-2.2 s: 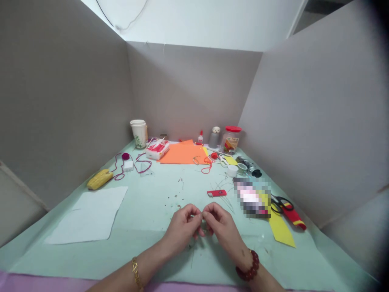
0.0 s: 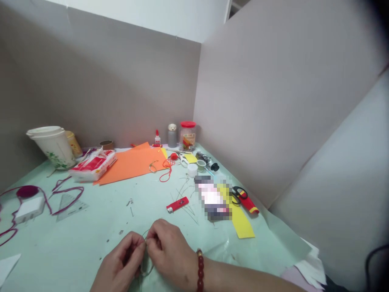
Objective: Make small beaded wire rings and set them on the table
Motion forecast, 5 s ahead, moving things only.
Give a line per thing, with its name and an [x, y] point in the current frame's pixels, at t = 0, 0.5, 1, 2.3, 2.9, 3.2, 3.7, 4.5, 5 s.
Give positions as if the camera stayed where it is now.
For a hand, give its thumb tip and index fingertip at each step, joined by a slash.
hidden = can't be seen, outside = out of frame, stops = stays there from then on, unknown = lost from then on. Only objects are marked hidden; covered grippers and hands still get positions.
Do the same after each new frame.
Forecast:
green beaded wire loop: [146, 258] [147, 253] [145, 259] [148, 253] [152, 249] [149, 245] [147, 250] [147, 258] [149, 261]
right hand: [153, 241]/[150, 245] [151, 247]/[148, 245] [151, 243]/[147, 245] [149, 240]/[155, 243] [159, 227]/[160, 233] [158, 244]/[154, 240] [153, 248]/[150, 257] [152, 246]/[156, 261] [153, 249]/[159, 260]

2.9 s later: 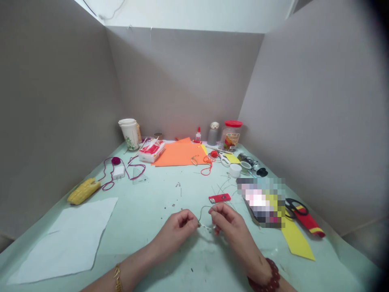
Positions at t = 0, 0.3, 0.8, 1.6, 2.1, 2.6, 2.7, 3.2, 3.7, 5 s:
green beaded wire loop: [205, 225] [202, 220] [200, 224] [201, 229] [201, 232] [202, 231] [201, 231] [200, 229] [207, 229] [198, 228]
left hand: [200, 221]/[194, 229] [198, 218]/[192, 227] [199, 224]/[196, 233] [197, 222]/[198, 238] [197, 230]/[197, 236] [199, 227]/[198, 235] [199, 227]/[196, 234] [199, 223]/[195, 232] [201, 221]/[195, 229] [191, 215]/[191, 227]
right hand: [211, 209]/[210, 214] [212, 221]/[209, 217] [205, 223]/[202, 230] [205, 222]/[208, 235] [205, 224]/[209, 235] [204, 224]/[210, 235] [204, 224]/[209, 235] [205, 225]/[204, 230] [213, 213]/[205, 218] [208, 232]/[206, 235]

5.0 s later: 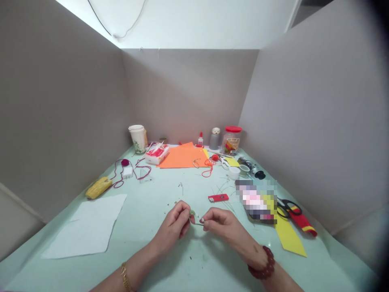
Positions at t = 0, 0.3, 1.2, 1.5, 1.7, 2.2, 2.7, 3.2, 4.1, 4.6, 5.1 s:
green beaded wire loop: [196, 219] [198, 222] [199, 225] [199, 226] [199, 226] [199, 224] [199, 226] [200, 228] stops
left hand: [191, 208]/[190, 218] [193, 214]/[193, 224] [199, 228]/[194, 226] [198, 229]/[195, 228] [197, 227]/[195, 228] [196, 227]/[192, 233] [193, 215]/[197, 226] [197, 221]/[195, 230] [197, 227]/[195, 233] [195, 226]/[197, 233] [195, 229]/[197, 236]
right hand: [204, 223]/[203, 226] [205, 212]/[205, 229] [206, 223]/[208, 230] [206, 221]/[207, 230] [205, 221]/[207, 230] [205, 221]/[206, 229] [205, 222]/[205, 231] [205, 221]/[208, 231] [205, 223]/[207, 233] [206, 224]/[208, 234] [205, 229]/[207, 236]

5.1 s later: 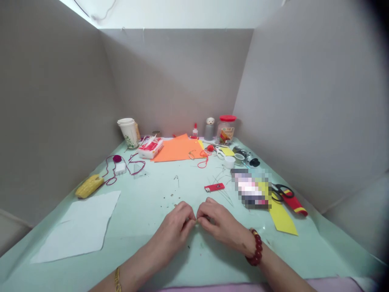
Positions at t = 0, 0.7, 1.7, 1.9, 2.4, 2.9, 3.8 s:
left hand: [192, 220]/[194, 227] [196, 216]/[193, 222] [197, 212]/[193, 219] [195, 210]/[192, 216] [195, 210]/[192, 217] [197, 215]/[194, 219] [194, 208]/[191, 215]
right hand: [202, 218]/[204, 226] [206, 207]/[207, 224] [203, 213]/[202, 225] [204, 207]/[200, 223] [202, 215]/[199, 218] [201, 216]/[202, 221] [200, 207]/[199, 220]

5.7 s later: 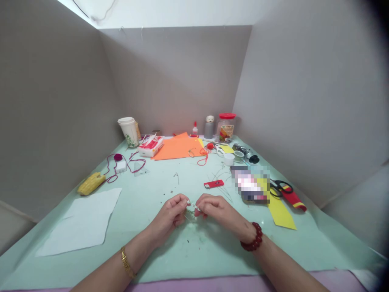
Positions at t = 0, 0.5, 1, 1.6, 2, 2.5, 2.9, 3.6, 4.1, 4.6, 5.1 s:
left hand: [189, 200]/[187, 208] [189, 200]/[188, 207] [188, 198]/[188, 205] [195, 206]/[196, 203] [193, 208]/[192, 212] [192, 210]/[191, 216] [192, 207]/[190, 213] [192, 206]/[189, 212] [191, 205]/[189, 213] [192, 209]/[194, 216] [190, 206]/[190, 213]
right hand: [202, 208]/[198, 219] [199, 206]/[197, 211] [201, 209]/[195, 215] [200, 210]/[200, 218] [199, 211]/[199, 218] [200, 211]/[200, 219] [197, 210]/[197, 217] [202, 207]/[203, 215] [198, 208]/[198, 212] [200, 211]/[200, 215] [202, 208]/[202, 212]

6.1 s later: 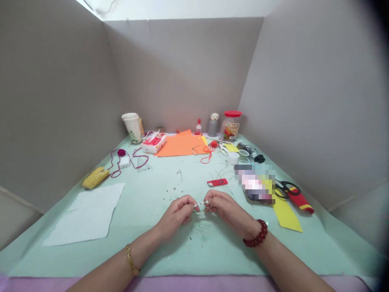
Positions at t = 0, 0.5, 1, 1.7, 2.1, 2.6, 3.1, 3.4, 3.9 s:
left hand: [194, 207]/[195, 212] [197, 209]/[194, 215] [199, 209]/[194, 214] [199, 205]/[196, 212] [199, 206]/[194, 212] [199, 207]/[196, 213] [201, 207]/[197, 213] [202, 210]/[199, 215] [199, 203]/[197, 210]
right hand: [209, 203]/[208, 206] [202, 209]/[203, 211] [205, 210]/[204, 214] [205, 207]/[205, 212] [204, 207]/[204, 213] [205, 210]/[206, 214] [207, 206]/[204, 211] [209, 210]/[205, 212] [206, 203]/[207, 209]

